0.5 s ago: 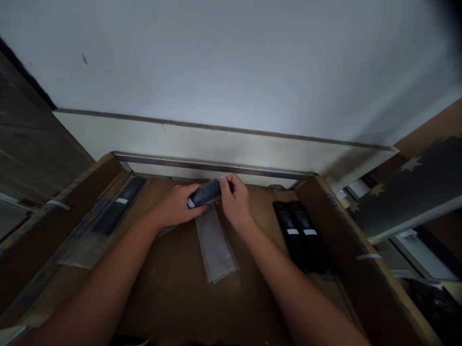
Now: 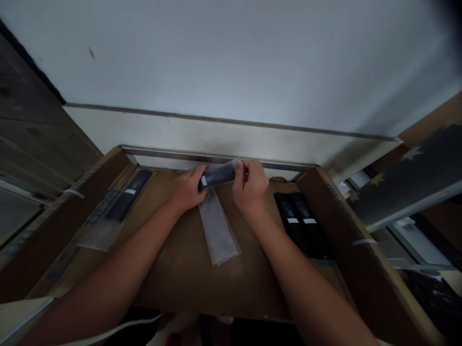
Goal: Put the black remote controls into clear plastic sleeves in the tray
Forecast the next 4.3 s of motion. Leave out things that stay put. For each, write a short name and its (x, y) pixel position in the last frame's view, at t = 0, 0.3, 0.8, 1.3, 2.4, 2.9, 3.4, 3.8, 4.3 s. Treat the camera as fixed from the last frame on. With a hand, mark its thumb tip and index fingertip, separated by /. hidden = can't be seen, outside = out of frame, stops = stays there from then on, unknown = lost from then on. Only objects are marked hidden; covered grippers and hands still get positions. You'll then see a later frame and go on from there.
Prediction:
black remote control: (209, 179) (209, 177) (198, 176) (196, 173) (196, 173) (196, 174) (190, 169) stops
clear plastic sleeve: (210, 179) (217, 176) (232, 168) (247, 161) (248, 159) (250, 161) (247, 196) (245, 227) (218, 223)
left hand: (203, 187)/(209, 167) (200, 185)/(205, 165) (196, 181)/(199, 163) (197, 178)/(199, 169) (198, 178)/(198, 176) (194, 179)/(198, 171) (192, 174)/(195, 167) stops
right hand: (241, 163)/(238, 170) (258, 155)/(254, 166) (278, 151)/(264, 162) (305, 150)/(282, 151) (312, 145)/(279, 151) (293, 148)/(286, 152) unknown

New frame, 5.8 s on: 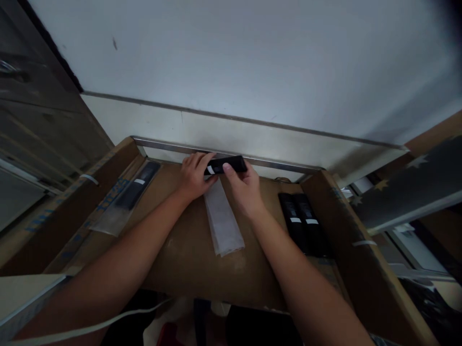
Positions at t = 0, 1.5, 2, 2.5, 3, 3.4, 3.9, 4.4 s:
black remote control: (219, 166) (280, 221) (276, 201) stops
black remote control: (139, 185) (139, 185) (139, 185) (139, 185) (140, 188) (155, 193) (180, 187) (208, 182)
clear plastic sleeve: (127, 197) (127, 197) (127, 197) (127, 197) (131, 199) (147, 198) (151, 200) (157, 203)
left hand: (215, 172)/(213, 154) (216, 173)/(214, 158) (208, 167)/(204, 178) (190, 159)/(189, 164) (179, 171)/(175, 161) (193, 179)/(194, 165) (193, 178)/(185, 168) (208, 185)/(215, 166)
right hand: (227, 163)/(228, 160) (271, 203)/(267, 192) (233, 183)/(238, 191) (232, 187)/(237, 194) (232, 188)/(238, 194) (232, 189)/(238, 194) (231, 188)/(237, 193) (221, 180)/(221, 186)

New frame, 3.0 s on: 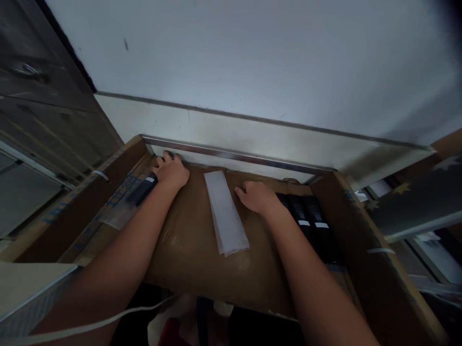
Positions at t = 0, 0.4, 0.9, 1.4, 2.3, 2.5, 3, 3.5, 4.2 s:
black remote control: (147, 185) (161, 190) (186, 185) (213, 180) (219, 171) (228, 164) (213, 167) stops
clear plastic sleeve: (138, 195) (153, 195) (157, 197) (163, 200) (219, 172) (237, 161) (258, 151) (282, 171) (270, 223)
left hand: (185, 170)/(181, 159) (199, 178)/(199, 164) (199, 176)/(191, 166) (214, 184)/(221, 165) (218, 180)/(222, 158) (216, 178)/(221, 158) (211, 174)/(216, 158) stops
right hand: (237, 188)/(243, 194) (237, 188)/(243, 194) (237, 187)/(242, 193) (226, 179)/(227, 186) (248, 156)/(251, 162) (279, 148)/(280, 155) (307, 144)/(302, 153) (319, 159)/(324, 161) (272, 180)/(267, 178)

